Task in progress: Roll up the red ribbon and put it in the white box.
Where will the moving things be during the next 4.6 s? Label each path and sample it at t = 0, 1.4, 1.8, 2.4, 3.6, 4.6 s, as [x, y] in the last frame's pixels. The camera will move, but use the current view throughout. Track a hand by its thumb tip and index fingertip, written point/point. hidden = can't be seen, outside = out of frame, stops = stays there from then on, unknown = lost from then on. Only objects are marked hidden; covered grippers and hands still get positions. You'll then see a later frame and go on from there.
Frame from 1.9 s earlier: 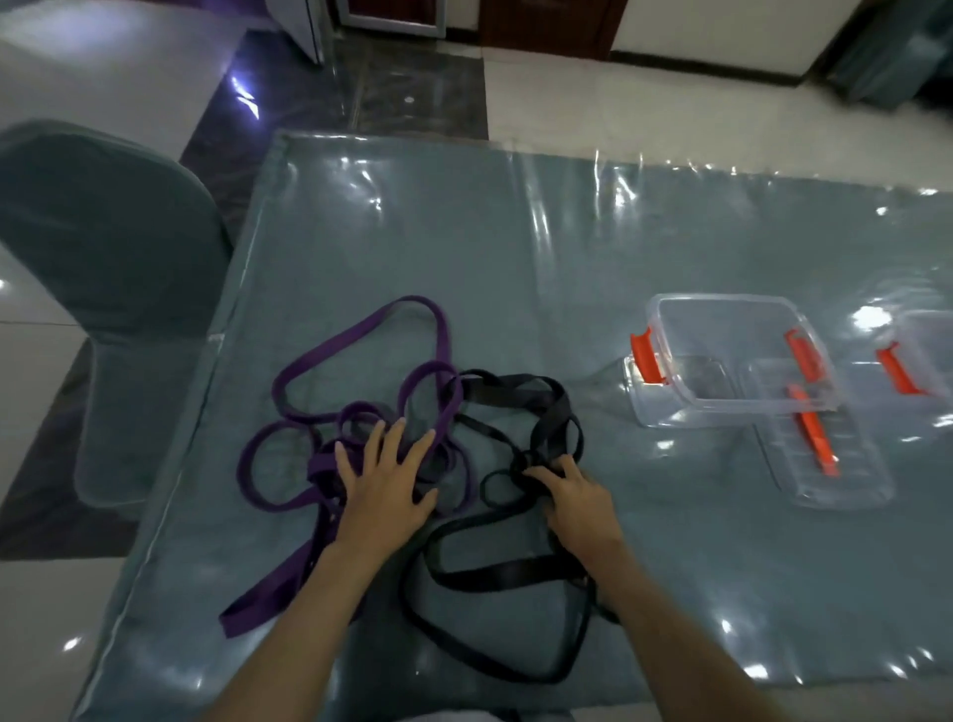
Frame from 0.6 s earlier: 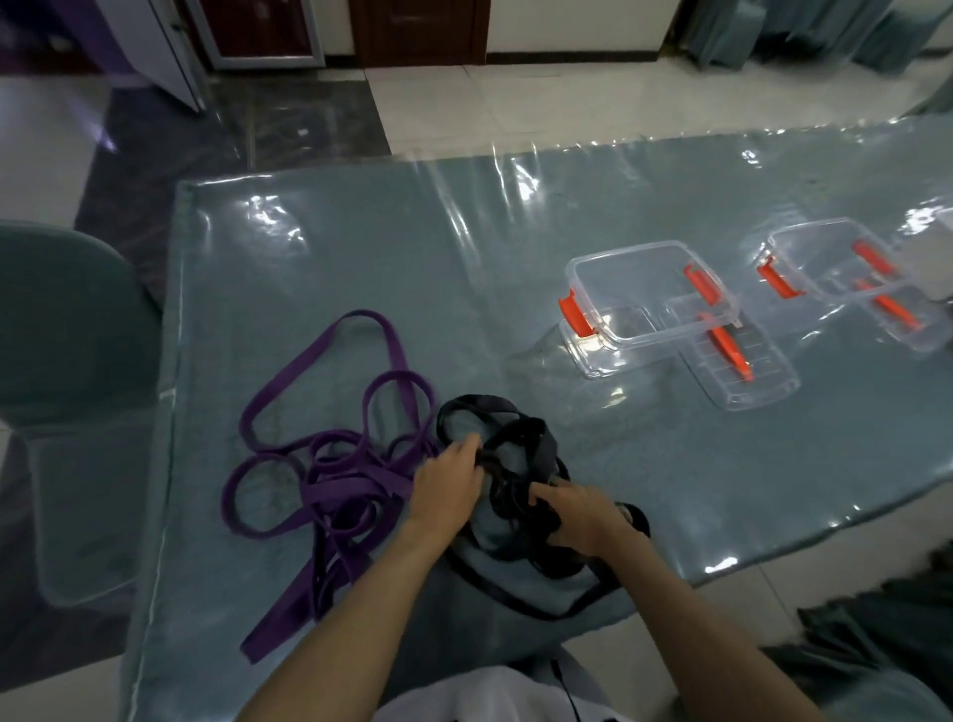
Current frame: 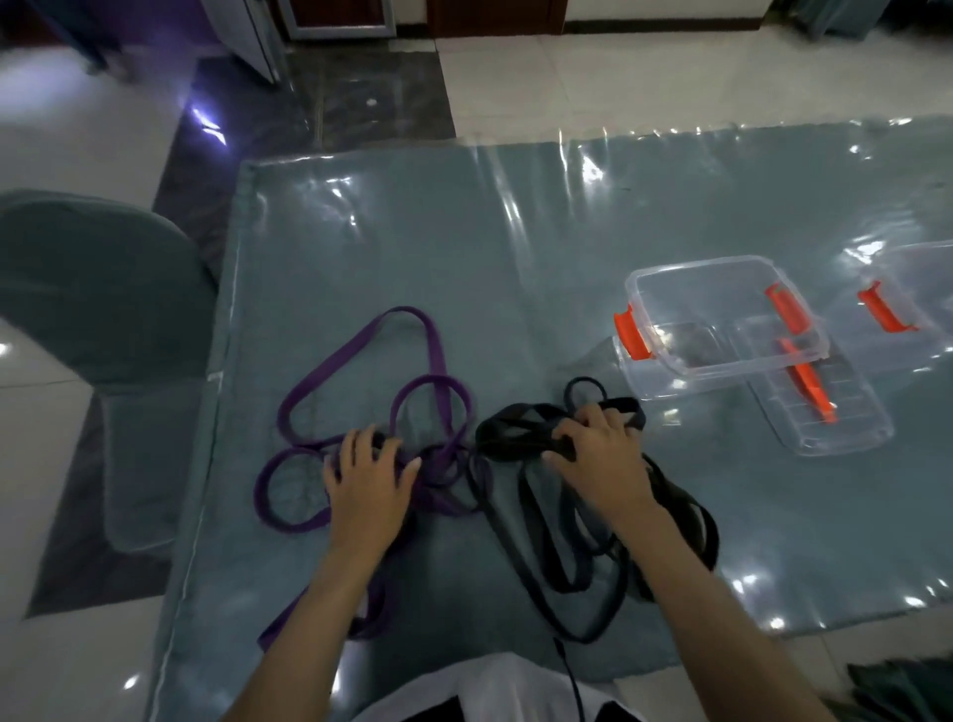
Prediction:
purple ribbon: [381, 447] [380, 403] [381, 403] [386, 426] outside [784, 510]
black ribbon: [584, 499] [592, 473] stops
left hand: [416, 462]/[398, 443] [368, 380]/[316, 345] [368, 390]/[337, 375] [376, 404]/[331, 383] outside [782, 487]/[726, 442]
right hand: [548, 462]/[562, 440] [428, 402]/[430, 360] [401, 403]/[414, 373] [415, 413]/[418, 384] outside [835, 474]/[813, 456]

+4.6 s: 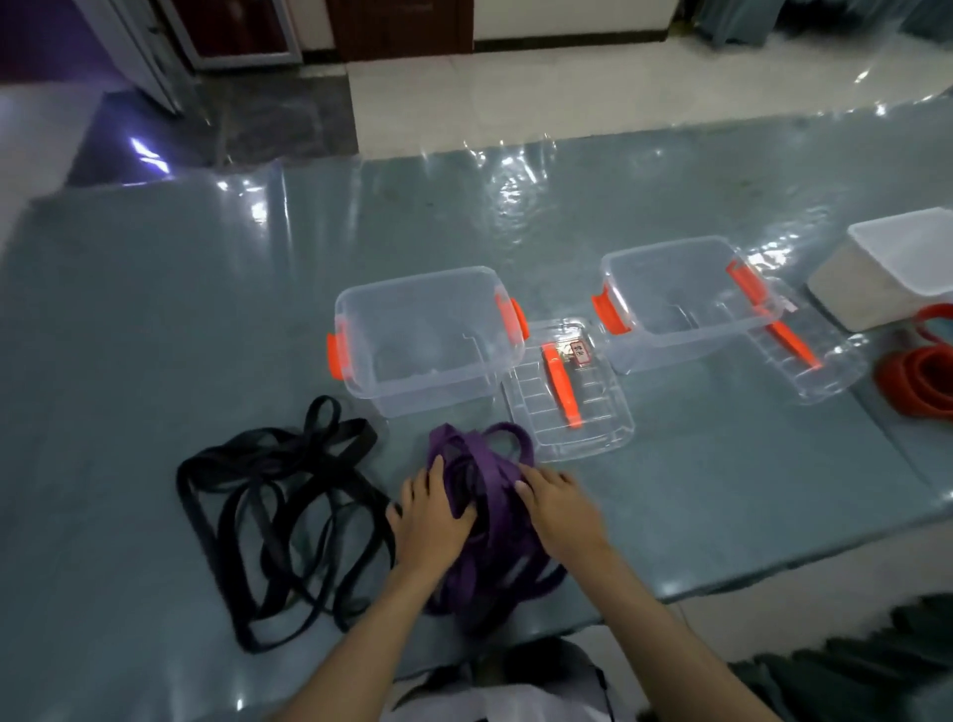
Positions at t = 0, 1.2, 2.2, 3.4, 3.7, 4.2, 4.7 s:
purple ribbon: [485, 521] [486, 496] stops
black ribbon: [286, 514] [273, 500] [268, 505] [736, 425] [755, 432] [715, 453] [691, 450]
left hand: [475, 499]/[433, 456] [232, 595]/[223, 515] [248, 575]/[214, 516] [731, 440]/[748, 367] [766, 440]/[771, 383] [742, 464]/[705, 407] [861, 399]/[861, 371]
right hand: [519, 482]/[519, 464] [318, 513]/[281, 439] [299, 496]/[287, 472] [787, 419]/[794, 409] [797, 412]/[804, 400] [788, 421]/[770, 403] [906, 389]/[895, 380]

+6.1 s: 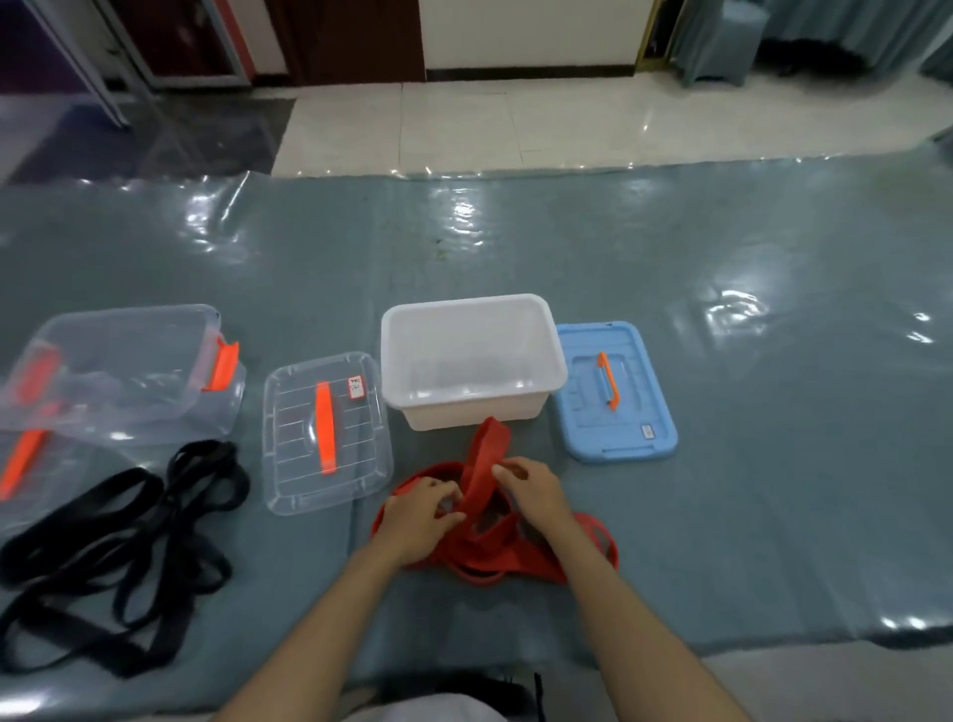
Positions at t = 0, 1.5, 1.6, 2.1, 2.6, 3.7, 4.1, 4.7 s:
red ribbon: [488, 521] [469, 503] [476, 503] [490, 503] [475, 524] [438, 518] [433, 515] [395, 503]
left hand: [462, 518]/[460, 507] [470, 457]/[458, 437] [481, 448]/[472, 428] [503, 446]/[485, 434] [491, 495]/[463, 470] [443, 493]/[425, 463] [433, 482]/[419, 458] [406, 452]/[399, 397]
right hand: [492, 472]/[495, 477] [499, 419]/[507, 392] [506, 409]/[504, 388] [506, 384]/[496, 382] [494, 446]/[499, 437] [469, 450]/[469, 449] [455, 464]/[449, 466] [399, 448]/[412, 385]

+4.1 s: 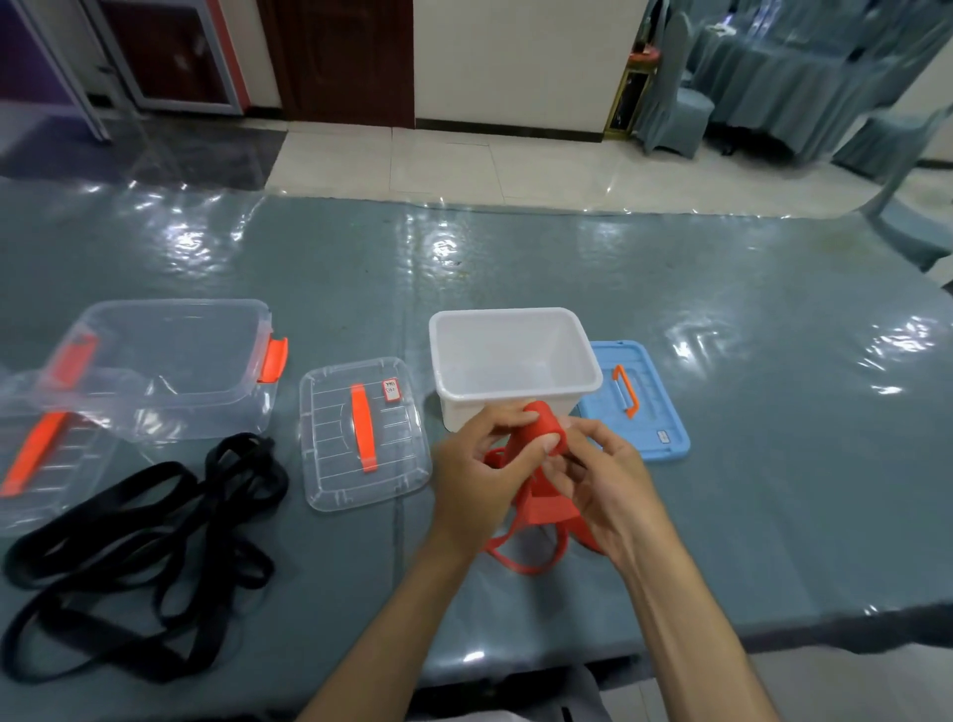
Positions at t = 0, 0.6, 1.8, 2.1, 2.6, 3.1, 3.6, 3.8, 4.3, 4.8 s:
red ribbon: [536, 476] [524, 452] [608, 185] [592, 219] [580, 286] [543, 305] [529, 301] [536, 305] [546, 287] [573, 266]
left hand: [549, 439]/[532, 419] [534, 406]/[531, 357] [634, 176]/[610, 142] [612, 209]/[584, 156] [595, 278]/[589, 246] [549, 293]/[548, 257] [535, 297]/[533, 260] [539, 295]/[531, 265] [550, 288]/[533, 252] [564, 272]/[547, 234]
right hand: [554, 430]/[553, 430] [548, 394]/[549, 345] [653, 155]/[660, 125] [626, 215]/[633, 210] [611, 263]/[617, 269] [577, 307]/[587, 292] [552, 311]/[565, 303] [557, 305]/[578, 303] [580, 268]/[597, 259] [591, 266]/[619, 229]

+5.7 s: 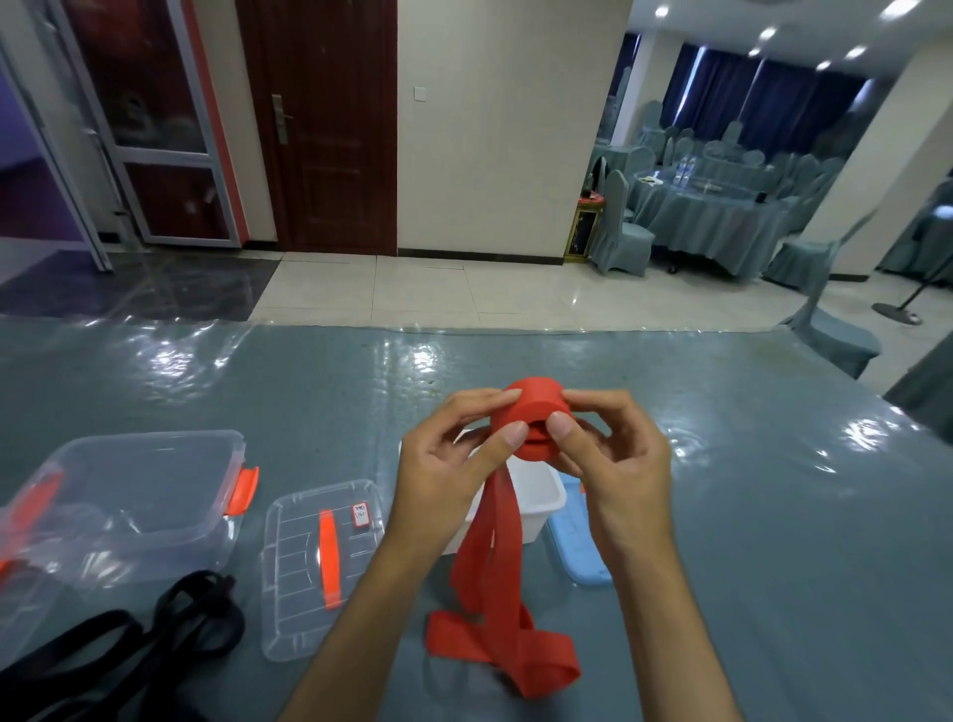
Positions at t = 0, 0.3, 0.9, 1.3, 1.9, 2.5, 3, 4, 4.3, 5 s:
red ribbon: [532, 424] [531, 433] [524, 438] [528, 428] [535, 417] [535, 441] [535, 444] [530, 462] [540, 444] [543, 437]
left hand: [518, 428]/[508, 396] [518, 438]/[509, 405] [519, 436]/[497, 401] [509, 437]/[504, 400] [522, 412]/[510, 373] [524, 425]/[515, 390] [531, 448]/[516, 404] [531, 460]/[512, 404] [521, 454]/[504, 392] [459, 415]/[483, 384]
right hand: [544, 420]/[563, 403] [550, 423]/[575, 404] [532, 431]/[564, 415] [539, 420]/[563, 403] [552, 408]/[582, 389] [563, 439]/[589, 432] [559, 437]/[585, 373] [542, 468]/[582, 447] [551, 446]/[577, 422] [569, 437]/[578, 393]

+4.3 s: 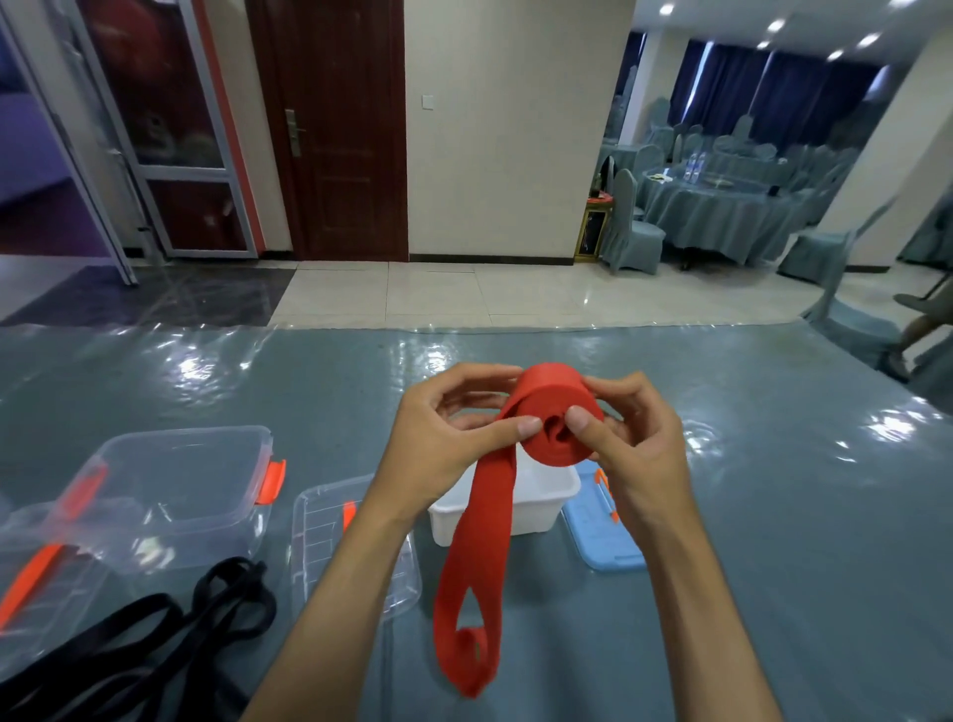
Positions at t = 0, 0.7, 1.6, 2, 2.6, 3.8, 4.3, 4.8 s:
red ribbon: [551, 417] [554, 412] [549, 427] [536, 430] [529, 451] [551, 435] [570, 442] [571, 450]
left hand: [533, 426]/[517, 371] [475, 394]/[496, 366] [525, 442]/[519, 406] [518, 430]/[507, 387] [519, 458]/[501, 398] [430, 597]/[429, 584] [381, 577]/[377, 574] [389, 582]/[400, 586]
right hand: [561, 418]/[585, 396] [578, 409]/[586, 370] [564, 425]/[575, 386] [555, 416]/[578, 370] [529, 443]/[560, 425] [550, 414]/[560, 393] [568, 419]/[579, 400] [568, 425]/[581, 408]

